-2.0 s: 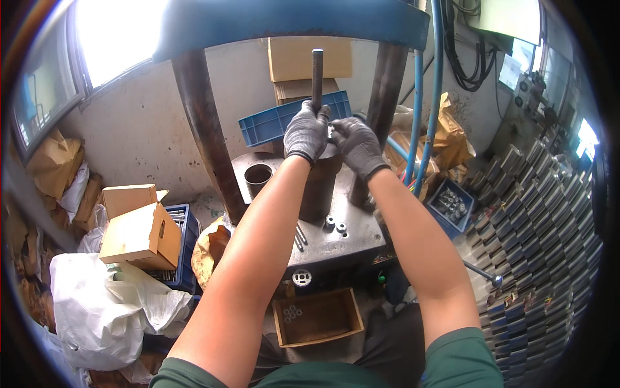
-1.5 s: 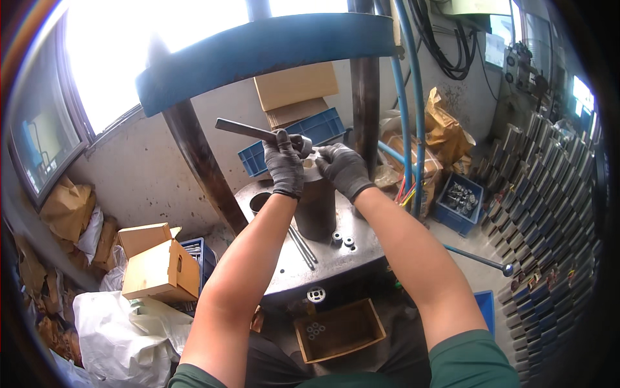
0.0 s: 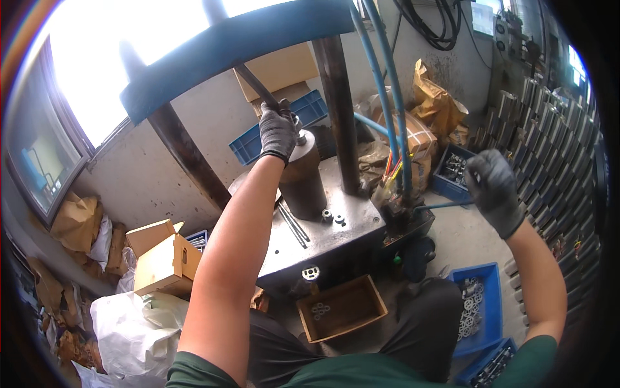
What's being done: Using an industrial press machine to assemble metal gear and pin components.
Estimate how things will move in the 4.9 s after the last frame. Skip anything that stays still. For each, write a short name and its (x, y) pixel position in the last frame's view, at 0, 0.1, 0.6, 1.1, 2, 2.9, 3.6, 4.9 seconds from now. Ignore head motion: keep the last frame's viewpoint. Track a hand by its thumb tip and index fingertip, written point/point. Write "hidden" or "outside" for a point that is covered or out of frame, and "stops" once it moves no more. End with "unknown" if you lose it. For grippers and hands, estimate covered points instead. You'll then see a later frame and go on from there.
dark steel pressing tube: (256, 85) (255, 87) (272, 71) (290, 67) (268, 72) (278, 71) stops
blue press lever with ball knob: (451, 205) (447, 191) (443, 177) (451, 202) (450, 208) (444, 239) (440, 232) (439, 233)
left hand: (287, 98)/(284, 106) (282, 99)/(279, 106) (294, 91)/(291, 99) (306, 92)/(301, 99) (290, 92)/(288, 99) (295, 94)/(290, 99) stops
right hand: (472, 172)/(473, 165) (462, 139)/(459, 127) (452, 115)/(446, 85) (479, 173)/(474, 157) (479, 195)/(474, 175) (472, 285)/(471, 280) (476, 271)/(471, 260) (475, 276)/(471, 269)

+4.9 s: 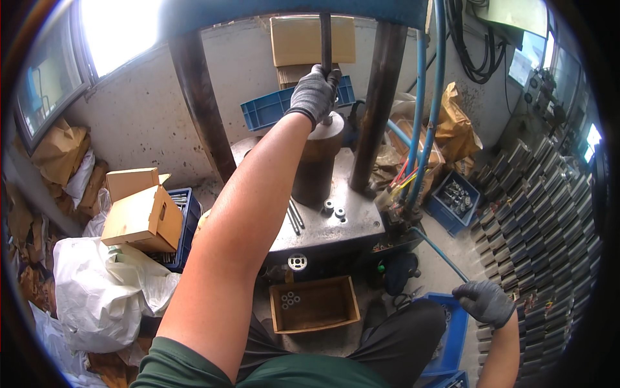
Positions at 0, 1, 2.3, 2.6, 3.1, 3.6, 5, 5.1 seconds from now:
dark steel pressing tube: (325, 43) (324, 43) (327, 45) (328, 44) (325, 43) (323, 43) (318, 46) (322, 58)
blue press lever with ball knob: (442, 255) (454, 236) (445, 251) (444, 260) (444, 254) (444, 257) (455, 209) (456, 214)
left hand: (337, 71)/(327, 75) (337, 72)/(327, 75) (337, 74)/(328, 77) (337, 73)/(329, 76) (337, 73)/(328, 76) (336, 72)/(328, 74) (334, 78)/(330, 79) (334, 88)/(331, 86)
right hand: (460, 305)/(456, 297) (492, 224)/(491, 215) (468, 287)/(463, 278) (459, 310)/(457, 304) (461, 302)/(458, 294) (462, 305)/(458, 297) (488, 158)/(488, 155) (493, 173)/(491, 168)

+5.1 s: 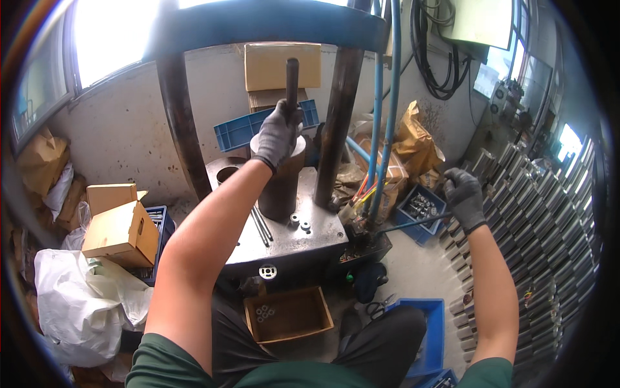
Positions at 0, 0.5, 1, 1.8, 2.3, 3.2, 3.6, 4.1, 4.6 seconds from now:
dark steel pressing tube: (292, 85) (283, 235) stops
assembled rotor shaft with gear: (294, 129) (317, 279) (324, 306) (330, 279) (305, 282) (375, 274) (438, 325) outside outside
blue press lever with ball knob: (418, 222) (395, 242) (421, 251) stops
left hand: (301, 113)/(298, 110) (302, 250)/(310, 257) (324, 275)/(329, 288) (316, 275)/(315, 259) (312, 282)/(307, 268) (285, 283)/(292, 273) (280, 295)/(295, 291) (282, 306)/(292, 300) (267, 308)/(271, 304)
right hand: (449, 180)/(448, 176) (398, 264)/(397, 254) (339, 278)/(336, 271) (337, 258)/(324, 273) (364, 239)/(350, 243) (366, 292)/(379, 257) (439, 324)/(430, 324) outside (431, 380)/(432, 380)

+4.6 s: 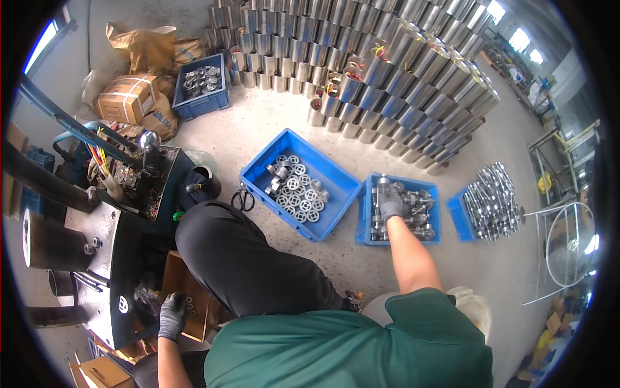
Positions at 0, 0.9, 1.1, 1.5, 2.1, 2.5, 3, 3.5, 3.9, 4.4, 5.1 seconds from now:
slim steel shaft pin: (88, 284) (88, 284) (88, 284) (88, 284) (92, 297) (101, 296) (110, 272) (122, 266) (114, 264) (108, 268) (73, 215)
small metal gear: (97, 242) (97, 242) (97, 242) (97, 242) (95, 239) (93, 247) (93, 248) (93, 260) (93, 264) (93, 273) (60, 219)
left hand: (172, 317)/(169, 309) (180, 300)/(174, 287) (128, 294)/(116, 286) (106, 295)/(94, 292) (101, 315)/(99, 305) (106, 301)/(109, 294) (124, 290)/(129, 284) (141, 284)/(146, 279) (135, 284)/(138, 276) (128, 292)/(133, 289) (141, 286)/(143, 281)
right hand: (355, 189)/(358, 187) (245, 159)/(245, 153) (148, 229)/(146, 218) (96, 247)/(94, 237) (91, 244)/(90, 235) (90, 243)/(87, 239) (91, 250)/(88, 239) (89, 258)/(82, 248) (85, 262)/(89, 260) (83, 273)/(93, 273) (55, 222)/(53, 217)

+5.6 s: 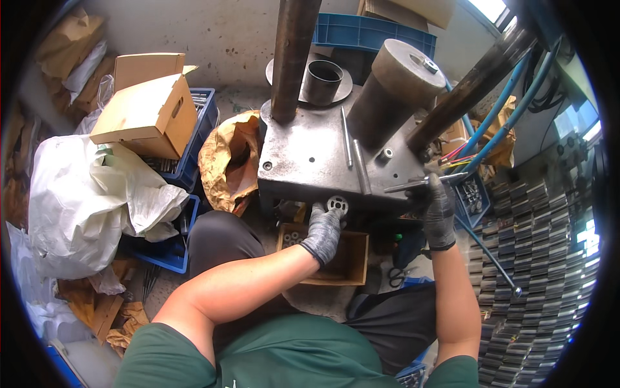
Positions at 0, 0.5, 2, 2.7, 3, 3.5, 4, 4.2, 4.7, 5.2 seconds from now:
dark steel pressing tube: (361, 167) (361, 167) (361, 167) (361, 167) (361, 166) (355, 156) (280, 92) outside outside outside
slim steel shaft pin: (424, 182) (372, 201) (351, 233) (366, 224) (362, 218) (348, 205) (358, 135) (375, 42) (380, 24) (402, 31)
small metal gear: (429, 180) (368, 200) hidden (365, 236) (361, 215) (348, 198) (349, 128) (363, 79) (382, 7) (407, 19)
round perforated metal rotor: (337, 206) (337, 207) (335, 208) (367, 269) (372, 254) (361, 241) (392, 155) (389, 62) (385, 43) (407, 51)
left hand: (342, 210)/(332, 201) (338, 213)/(332, 198) (339, 213)/(336, 200) (376, 255)/(378, 258) (372, 235)/(376, 240) (351, 213)/(354, 219) (370, 137)/(372, 124) (382, 43)/(382, 39) (392, 19)/(389, 18) (412, 39)/(405, 34)
right hand: (431, 175)/(420, 174) (368, 204)/(363, 191) (342, 236)/(340, 222) (382, 234)/(380, 222) (393, 231)/(389, 225) (387, 243)/(382, 240) (366, 238)/(364, 236) (362, 237)/(361, 234) (357, 231)/(351, 226) (362, 233)/(356, 228)

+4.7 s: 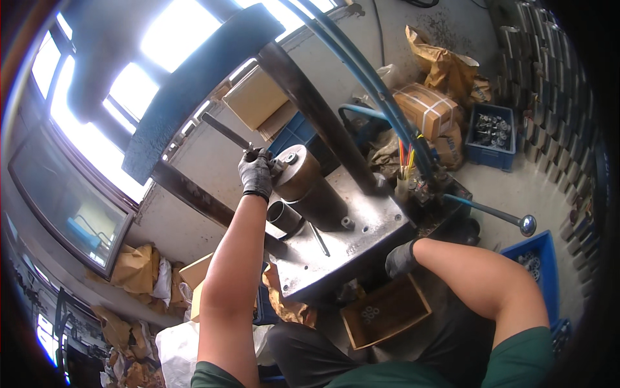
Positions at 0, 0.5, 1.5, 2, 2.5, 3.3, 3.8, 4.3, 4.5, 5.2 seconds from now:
dark steel pressing tube: (226, 131) (241, 117) (238, 117) (250, 113) (263, 103) (264, 95) (263, 95) (264, 103) (265, 103) (263, 111)
blue press lever with ball knob: (487, 210) (487, 210) (487, 210) (487, 210) (455, 206) (487, 214) (486, 214) (478, 179) (472, 156) (483, 215)
slim steel shaft pin: (263, 158) (273, 148) (268, 149) (272, 146) (277, 144) (278, 138) (278, 140) (276, 145) (276, 145) (277, 152)
small metal gear: (252, 149) (265, 140) (262, 141) (267, 141) (272, 137) (273, 131) (274, 133) (273, 139) (273, 139) hidden
round perforated metal rotor: (275, 167) (284, 159) hidden hidden (278, 148) (280, 144) (280, 145) (278, 149) hidden hidden
left hand: (264, 147)/(263, 148) (281, 144)/(277, 146) (285, 154)/(282, 159) (284, 146)/(281, 154) (283, 144)/(280, 144) (288, 143)/(283, 139) (287, 143)/(283, 140) (284, 137)/(280, 140) (274, 138)/(276, 143) (263, 143)/(272, 144)
right hand: (397, 277)/(395, 276) (395, 278)/(394, 276) (402, 274)/(401, 272) (404, 271)/(403, 267) (470, 218)/(463, 206) (508, 270)/(516, 263) (508, 268)/(516, 260) (495, 125)/(489, 119) (456, 73)/(454, 65) (508, 272)/(508, 263)

